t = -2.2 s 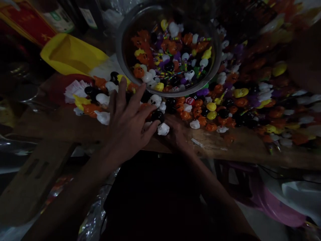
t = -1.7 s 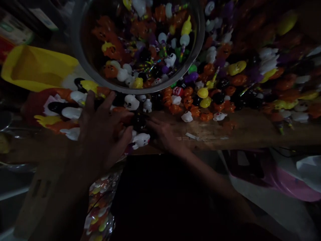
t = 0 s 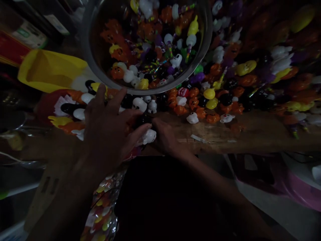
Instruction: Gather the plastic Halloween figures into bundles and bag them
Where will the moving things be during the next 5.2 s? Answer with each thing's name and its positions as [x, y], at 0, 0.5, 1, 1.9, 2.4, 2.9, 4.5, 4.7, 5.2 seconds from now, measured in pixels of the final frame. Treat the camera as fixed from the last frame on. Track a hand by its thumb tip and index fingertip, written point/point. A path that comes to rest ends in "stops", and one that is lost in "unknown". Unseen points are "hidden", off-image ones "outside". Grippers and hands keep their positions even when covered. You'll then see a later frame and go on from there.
white ghost figure stick: [148, 137] [145, 139] [155, 131] [168, 122] [174, 122] hidden hidden [157, 110] [176, 120]
black figure stick: [144, 120] [144, 123] [146, 118] [146, 118] [146, 118] [146, 123] [138, 127] [145, 118] [149, 117]
left hand: [146, 121]/[141, 115] [140, 124]/[144, 115] [139, 130]/[137, 111] [133, 137]/[132, 121] [135, 137]/[134, 118] [144, 131]/[148, 118] [140, 132]/[142, 120] [142, 131]/[145, 108] [155, 125]/[153, 104]
right hand: [148, 134]/[146, 128] [150, 136]/[142, 129] [152, 135]/[149, 134] [150, 133]/[150, 127] [156, 132]/[157, 128] unknown

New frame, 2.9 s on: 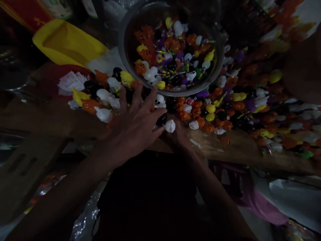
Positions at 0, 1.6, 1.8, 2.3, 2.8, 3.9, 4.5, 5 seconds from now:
white ghost figure stick: hidden hidden [169, 111] [187, 122] [191, 144] [185, 130] [157, 132] [164, 124]
black figure stick: [161, 119] [151, 122] [159, 115] [171, 114] [188, 117] [183, 115] [158, 118] [168, 113]
left hand: [159, 125]/[165, 116] [152, 126]/[156, 117] [154, 126]/[163, 107] [176, 122]/[176, 105] [204, 129]/[196, 110] [182, 119]/[186, 93] [150, 134]/[156, 126] [150, 133]/[154, 123]

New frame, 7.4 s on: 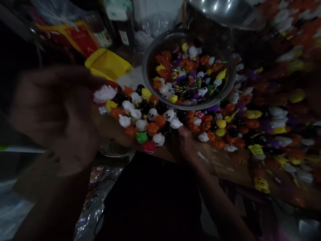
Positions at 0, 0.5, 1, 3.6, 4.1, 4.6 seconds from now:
bundle of Halloween figure sticks: [144, 118] [138, 115] [141, 121] hidden hidden [188, 142]
right hand: [172, 131]/[168, 130] [182, 120]/[174, 109] [172, 137]/[170, 121] unknown

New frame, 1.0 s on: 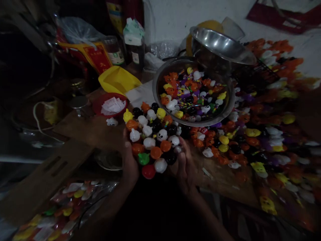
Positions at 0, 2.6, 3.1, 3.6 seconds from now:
bundle of Halloween figure sticks: [152, 138] hidden hidden [196, 160]

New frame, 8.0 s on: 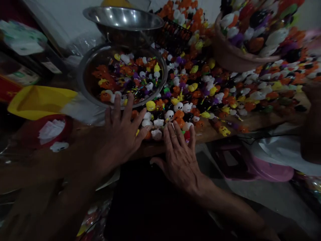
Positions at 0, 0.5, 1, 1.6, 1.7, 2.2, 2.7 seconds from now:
left hand: [146, 125]/[146, 109] [159, 130]/[152, 114] [157, 107]/[160, 103] [153, 119]/[154, 109] [153, 118]/[153, 106] [157, 118]/[156, 104] [153, 124]/[153, 109]
right hand: [152, 155]/[161, 127] [151, 148]/[159, 126] [174, 108]/[160, 103] [173, 120]/[165, 107] [168, 130]/[164, 112] [166, 112]/[162, 103] [167, 141]/[159, 127]

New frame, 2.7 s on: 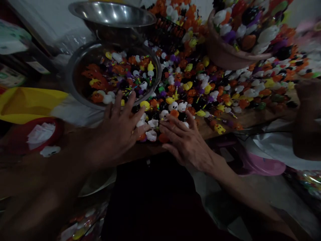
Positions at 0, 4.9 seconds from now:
bundle of Halloween figure sticks: [157, 122] [150, 136]
left hand: [147, 125]/[147, 109] [121, 147]/[124, 143]
right hand: [161, 142]/[153, 128] [168, 159]/[163, 162]

